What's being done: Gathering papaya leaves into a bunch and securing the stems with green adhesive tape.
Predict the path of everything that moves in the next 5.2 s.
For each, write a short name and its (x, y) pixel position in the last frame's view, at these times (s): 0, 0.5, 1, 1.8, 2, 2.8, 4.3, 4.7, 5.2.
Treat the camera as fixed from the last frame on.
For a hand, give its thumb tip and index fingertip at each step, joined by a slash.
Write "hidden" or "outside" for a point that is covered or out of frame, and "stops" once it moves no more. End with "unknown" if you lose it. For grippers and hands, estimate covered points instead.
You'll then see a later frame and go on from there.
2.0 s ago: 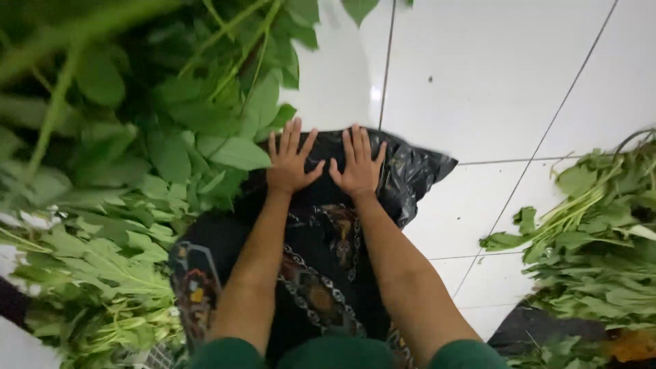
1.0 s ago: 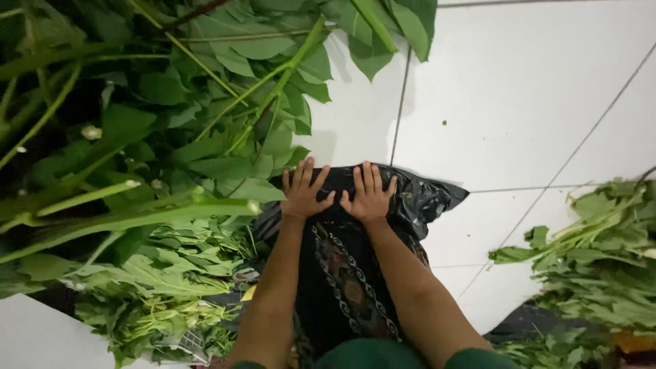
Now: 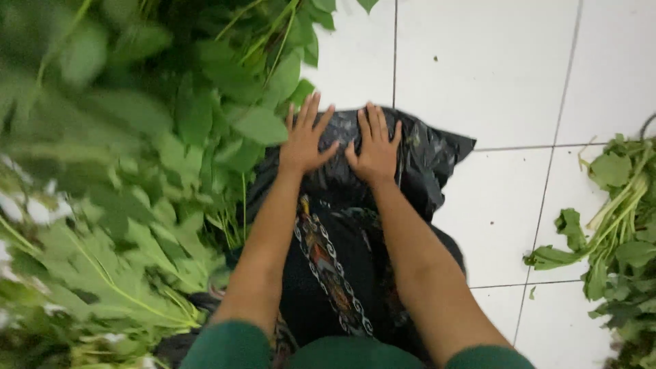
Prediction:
black plastic bag: (374, 169) (380, 161) (382, 200) (399, 191) (398, 178) (390, 141) (386, 119) (375, 100) (369, 105)
left hand: (338, 141)/(334, 105) (333, 143)/(319, 120) (353, 173)/(338, 151) (349, 157)/(344, 143) (339, 150)/(336, 147) (373, 158)/(367, 152) (306, 124)/(293, 111) (258, 130)/(247, 143) (231, 195)/(220, 185)
right hand: (353, 141)/(359, 110) (392, 154)/(399, 131) (390, 145)/(396, 130) (403, 153)/(402, 137) (399, 144)/(395, 133) (380, 173)/(375, 162) (381, 145)/(373, 138) (354, 127)/(355, 124) (323, 131)/(335, 122)

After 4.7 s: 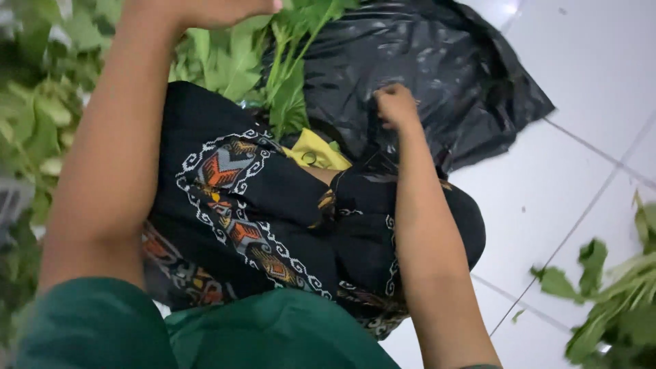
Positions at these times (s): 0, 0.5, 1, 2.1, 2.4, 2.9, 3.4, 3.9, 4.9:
black plastic bag: (420, 82) (409, 83) (414, 67) stops
yellow cloth: (318, 153) (318, 153) (318, 153) (318, 153) (318, 153) (318, 153) (318, 153) (294, 131) (283, 64)
left hand: (269, 11)/(246, 22) (192, 75)/(188, 56) (231, 103)/(228, 90) (237, 100)/(238, 84) (238, 104)/(237, 90) (247, 119)/(246, 104) (251, 112)/(253, 99) (244, 115)/(248, 104) (257, 79)/(278, 59)
right hand: (380, 97)/(383, 95) (346, 79)/(364, 79) (274, 132)/(278, 123) (282, 129)/(290, 125) (298, 89)/(301, 93) (320, 98)/(347, 83) (307, 127)/(322, 104) (313, 132)/(325, 102) (272, 63)/(247, 35)

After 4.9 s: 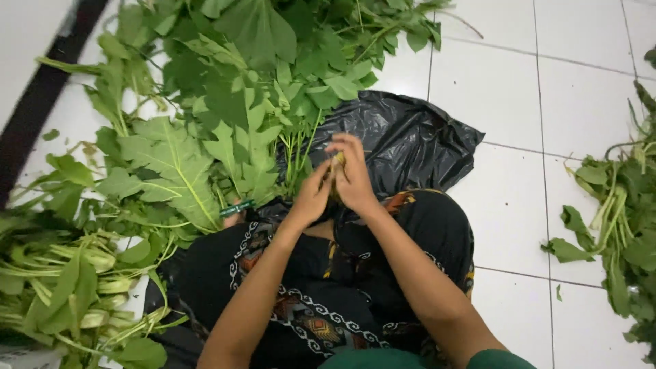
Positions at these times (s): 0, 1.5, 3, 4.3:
yellow cloth: (336, 164) (321, 196) (321, 200) (323, 216)
left hand: (333, 175)/(337, 161) (309, 172)/(317, 178) (313, 175)/(317, 171) (317, 186)/(313, 187)
right hand: (340, 162)/(326, 150) (327, 170)/(317, 158) (313, 185)/(306, 162) (303, 189)/(305, 173)

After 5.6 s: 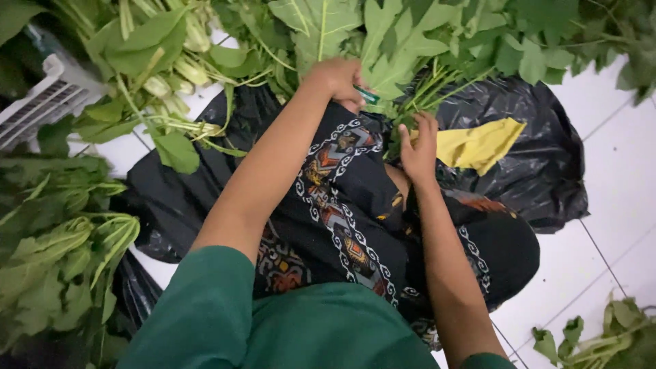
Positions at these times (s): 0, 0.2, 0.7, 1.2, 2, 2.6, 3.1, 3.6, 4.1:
green adhesive tape roll: (364, 95) (367, 61) (418, 121) (485, 186) (473, 136) (420, 134) (380, 133) (379, 137) (367, 120)
left hand: (359, 102)/(351, 84) (362, 68)/(353, 57) (405, 116)/(405, 96) (459, 163)/(479, 145) (416, 87)/(388, 75) (328, 130)/(306, 123) (348, 136)/(336, 139) (364, 108)/(361, 106) (359, 83)/(354, 88)
right hand: (402, 129)/(412, 116) (406, 126)/(413, 116) (447, 132)/(439, 119) (501, 156)/(471, 140) (502, 116)/(465, 112) (388, 140)/(402, 117) (370, 139)/(372, 126) (382, 133)/(374, 127) (371, 129)/(364, 128)

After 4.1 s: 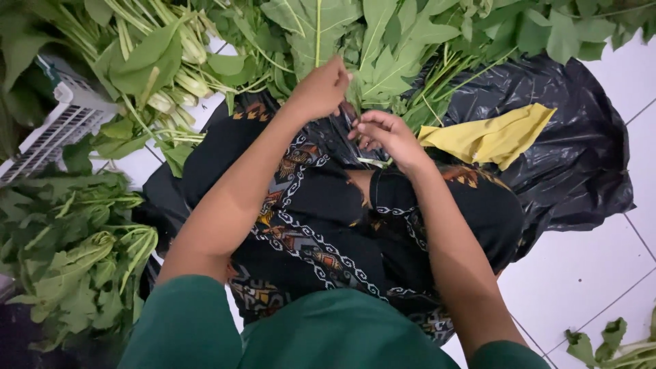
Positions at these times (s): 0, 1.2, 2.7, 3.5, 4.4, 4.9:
green adhesive tape roll: (354, 120) (377, 135) (379, 138) (377, 133) (376, 144) (376, 144)
left hand: (346, 77)/(341, 83) (373, 91)/(372, 91) (383, 109)/(381, 95) (374, 101)/(377, 91) (375, 108)/(377, 99) (382, 104)/(385, 91)
right hand: (362, 128)/(355, 126) (389, 108)/(386, 108) (396, 103)/(386, 101) (386, 99)/(383, 102) (387, 104)/(393, 95) (392, 100)/(396, 91)

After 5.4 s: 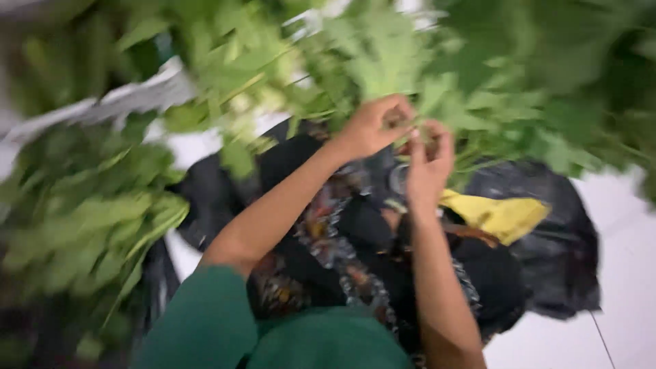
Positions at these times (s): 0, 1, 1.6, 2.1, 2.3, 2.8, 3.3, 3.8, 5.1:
leafy green stalk with thick stem: hidden (188, 117) (173, 119) (184, 121) (184, 119) (205, 94) (219, 90) (219, 87) (463, 108)
green leaf with thin stem: hidden (178, 135) (178, 135) (178, 135) (178, 135) (178, 135) (188, 131) (160, 120) (442, 93)
left hand: (410, 128)/(410, 116) (215, 151)/(208, 134) (217, 134)/(215, 125) (208, 169)/(217, 150) (212, 168)/(221, 147) (181, 156)/(190, 138) (196, 143)/(192, 133) (168, 135)/(174, 129) (451, 130)/(440, 129)
right hand: (416, 130)/(424, 122) (220, 137)/(219, 133) (238, 122)/(237, 121) (223, 136)/(224, 142) (229, 136)/(225, 137) (231, 125)/(230, 117) (232, 120)/(233, 106) (232, 118)/(232, 105) (441, 157)/(438, 145)

